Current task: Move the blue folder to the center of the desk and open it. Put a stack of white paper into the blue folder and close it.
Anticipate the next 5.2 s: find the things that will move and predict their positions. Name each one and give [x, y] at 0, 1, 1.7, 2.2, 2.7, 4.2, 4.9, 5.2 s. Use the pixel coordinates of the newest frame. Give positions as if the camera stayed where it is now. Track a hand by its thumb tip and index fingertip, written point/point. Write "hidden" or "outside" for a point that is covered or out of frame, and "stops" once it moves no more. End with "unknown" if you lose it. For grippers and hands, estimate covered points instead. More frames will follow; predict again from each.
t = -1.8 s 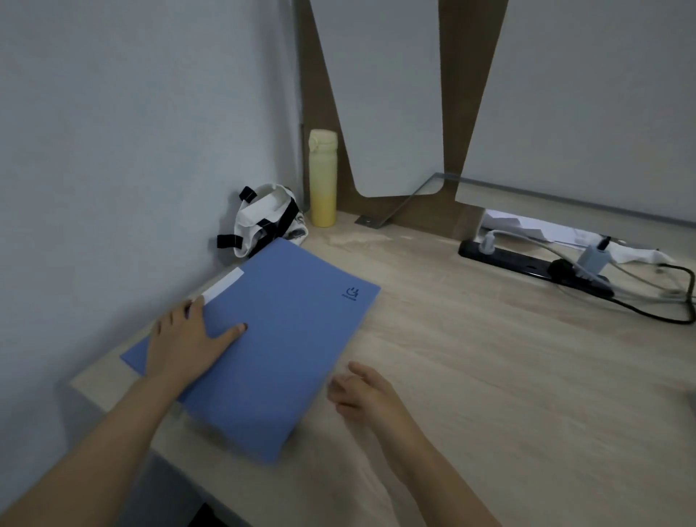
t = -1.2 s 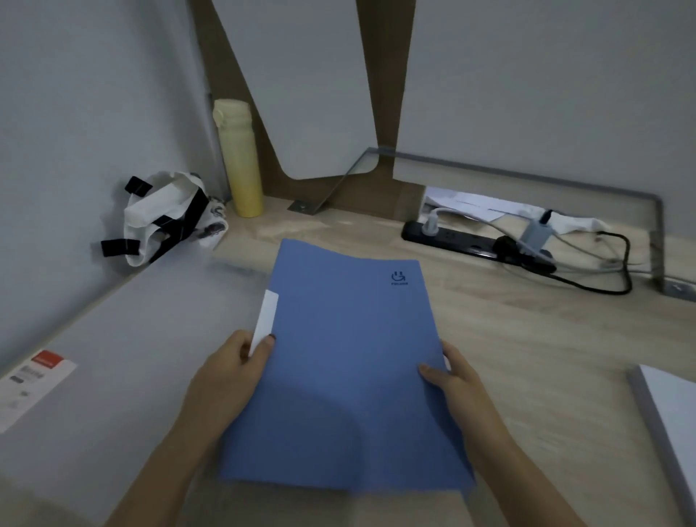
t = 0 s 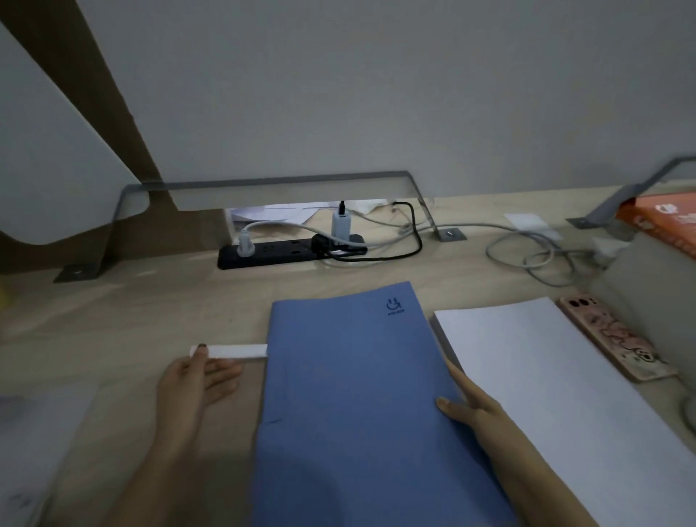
blue folder: [359, 418] [363, 438] [256, 425] [272, 432] [274, 426] [253, 440] stops
stack of white paper: [560, 413] [560, 413] [560, 413] [560, 413] [560, 413] [560, 413] [586, 423] [596, 425]
left hand: [204, 344]/[221, 358] [294, 437]/[271, 404] unknown
right hand: [434, 403]/[428, 355] [442, 385]/[417, 351] [231, 466]/[238, 404] [232, 505]/[237, 408] [282, 446]/[257, 429] [519, 403]/[508, 387] [515, 412]/[511, 394] [522, 415]/[517, 395]

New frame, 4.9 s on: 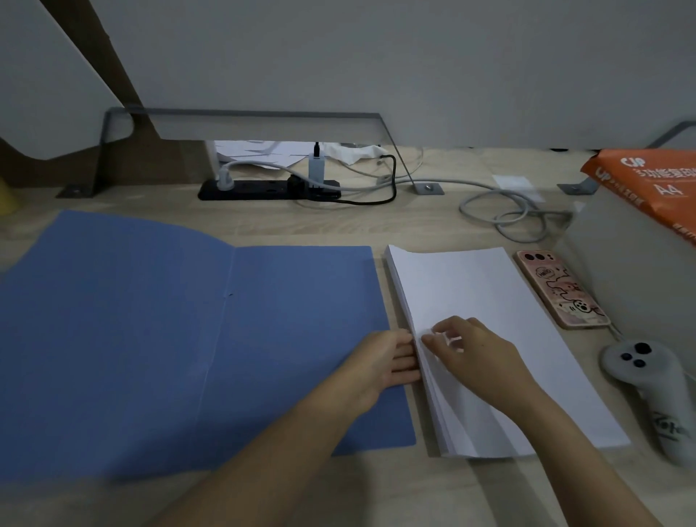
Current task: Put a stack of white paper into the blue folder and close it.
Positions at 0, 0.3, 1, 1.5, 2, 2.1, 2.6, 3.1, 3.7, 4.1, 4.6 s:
blue folder: [215, 348] [215, 348] [215, 348] [215, 348] [215, 348] [215, 348] [215, 348] [215, 348] [207, 331] [285, 304] [318, 333]
stack of white paper: [484, 342] [489, 341] [494, 342] [487, 342] [470, 325] [459, 317] [345, 328] [314, 327] [311, 335] [337, 345] hidden
left hand: [412, 338]/[431, 338] [421, 335]/[443, 330] [417, 331]/[430, 318] [436, 331]/[407, 314] [405, 317]/[415, 296] [381, 306]/[396, 288] [238, 347]/[242, 329] [143, 464]/[134, 491] [191, 423]/[190, 420] [192, 439]/[192, 366] [200, 374]/[206, 362]
right hand: [422, 328]/[430, 319] [426, 329]/[434, 319] [445, 324]/[440, 321] [453, 326]/[434, 325] [513, 319]/[535, 292] [523, 324]/[521, 309] [401, 347]/[394, 331] [351, 348]/[347, 339] [349, 354]/[345, 342] [358, 328]/[346, 341] [364, 335]/[358, 345]

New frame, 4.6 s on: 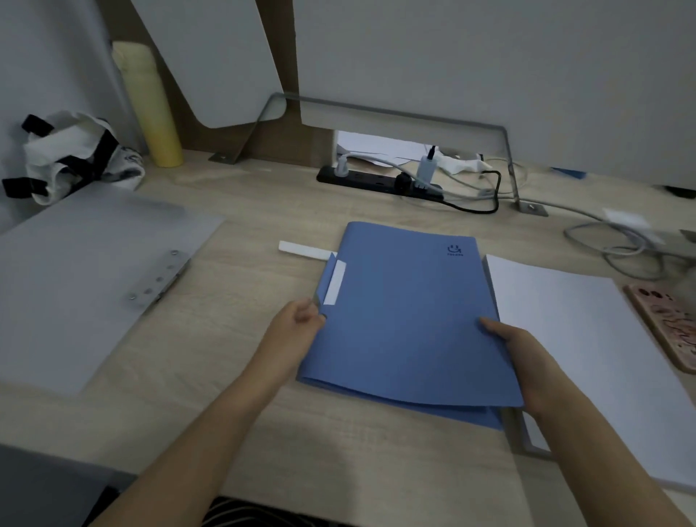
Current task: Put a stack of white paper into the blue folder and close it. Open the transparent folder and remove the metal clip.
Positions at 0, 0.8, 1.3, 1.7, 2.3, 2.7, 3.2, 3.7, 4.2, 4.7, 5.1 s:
blue folder: [408, 317] [365, 329] [368, 348] [373, 323] [406, 317] [378, 323] [280, 310] [254, 316] stops
transparent folder with metal clips: [87, 277] [87, 277] [87, 277] [87, 277] [87, 277] [87, 277] [87, 277] [87, 277] [88, 288] [123, 268] [232, 275]
left hand: [325, 315]/[329, 307] [263, 292]/[303, 300] [290, 313]/[304, 317] [284, 273]/[279, 288] [315, 253]/[299, 276] [298, 268]/[307, 289] [259, 300]/[248, 303] [103, 269]/[83, 244] outside outside [93, 280]/[126, 296]
right hand: [472, 318]/[462, 328] [424, 343]/[415, 318] [421, 332]/[403, 333] [416, 323]/[403, 306] [466, 316]/[457, 292] [432, 318]/[430, 299] [331, 300]/[337, 287] [186, 284]/[195, 271] [127, 300]/[148, 286] [157, 280]/[158, 262] [289, 287]/[280, 281]

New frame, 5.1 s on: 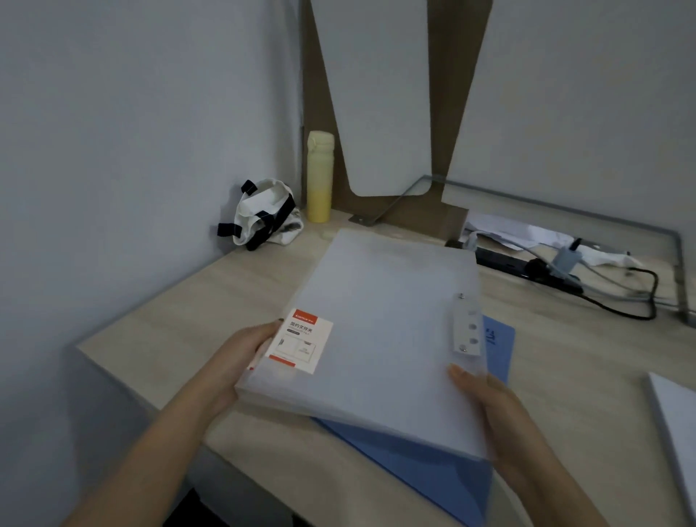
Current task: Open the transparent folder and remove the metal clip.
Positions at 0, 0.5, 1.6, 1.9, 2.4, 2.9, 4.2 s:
transparent folder with metal clips: [381, 337] [443, 377] [500, 422] [505, 425] [501, 414] [486, 358] [415, 390]
second transparent folder: [326, 411] [307, 339] [239, 316] [246, 312] stops
left hand: [286, 322]/[307, 341] [264, 309]/[270, 322] [315, 356]/[320, 316] [378, 381]/[364, 328] [399, 380]/[393, 351] [430, 317]/[442, 349] [276, 320]/[287, 321]
right hand: [446, 367]/[433, 356] [508, 420]/[489, 409] [586, 483]/[570, 452] [593, 481]/[578, 467] [618, 471]/[597, 443] [508, 331]/[504, 307] [419, 393]/[420, 347]

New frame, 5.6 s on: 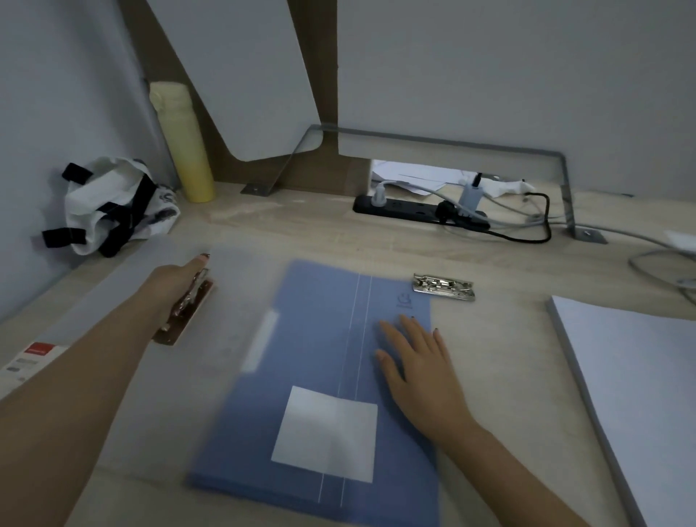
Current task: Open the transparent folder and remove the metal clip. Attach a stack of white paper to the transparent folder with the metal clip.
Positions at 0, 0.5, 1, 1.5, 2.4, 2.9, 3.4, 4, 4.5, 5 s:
second stack of white paper: [642, 402] [642, 402] [642, 402] [642, 402] [642, 402] [642, 402] outside outside outside [692, 401]
transparent folder with metal clips: [350, 380] [366, 381] [366, 381] [371, 376] [370, 382] stops
left hand: [209, 251]/[195, 274] [248, 251]/[233, 241] [412, 316]/[405, 283] [426, 310]/[402, 276] [419, 311]/[405, 279] [601, 372]/[602, 365] [621, 375]/[652, 387] [626, 378]/[643, 378] [648, 384]/[625, 395] [597, 349]/[602, 334]
right hand: [391, 354]/[383, 312] [434, 353]/[429, 311] [448, 303]/[453, 278] [436, 292]/[431, 285] [575, 303]/[558, 291] [643, 380]/[627, 376] [619, 371]/[625, 374] [635, 377]/[638, 394] [660, 389]/[631, 399] outside

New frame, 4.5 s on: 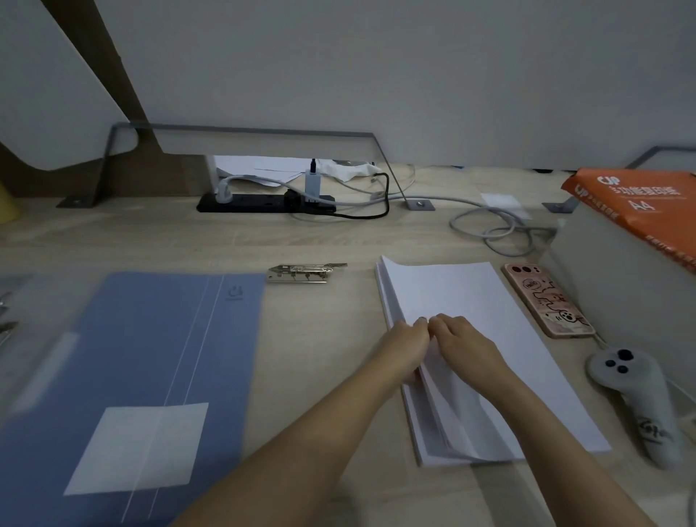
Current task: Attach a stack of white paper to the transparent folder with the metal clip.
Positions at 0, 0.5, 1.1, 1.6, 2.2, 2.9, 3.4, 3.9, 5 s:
second stack of white paper: [473, 353] [441, 326] [312, 386] [312, 385] [297, 375] [291, 373] [291, 374] [286, 379] [286, 379]
left hand: [428, 322]/[424, 336] [375, 302]/[386, 288] [218, 363]/[204, 381] [213, 352]/[206, 376] [202, 341]/[192, 365] [201, 340]/[190, 362] [230, 343]/[242, 311] [274, 324]/[256, 289] [261, 324]/[256, 283]
right hand: [439, 324]/[425, 338] [489, 309]/[503, 296] [367, 367]/[369, 370] [371, 359]/[369, 368] [366, 339]/[367, 357] [359, 339]/[365, 349] [352, 338]/[340, 320] [342, 309]/[331, 314] [272, 282]/[274, 262]

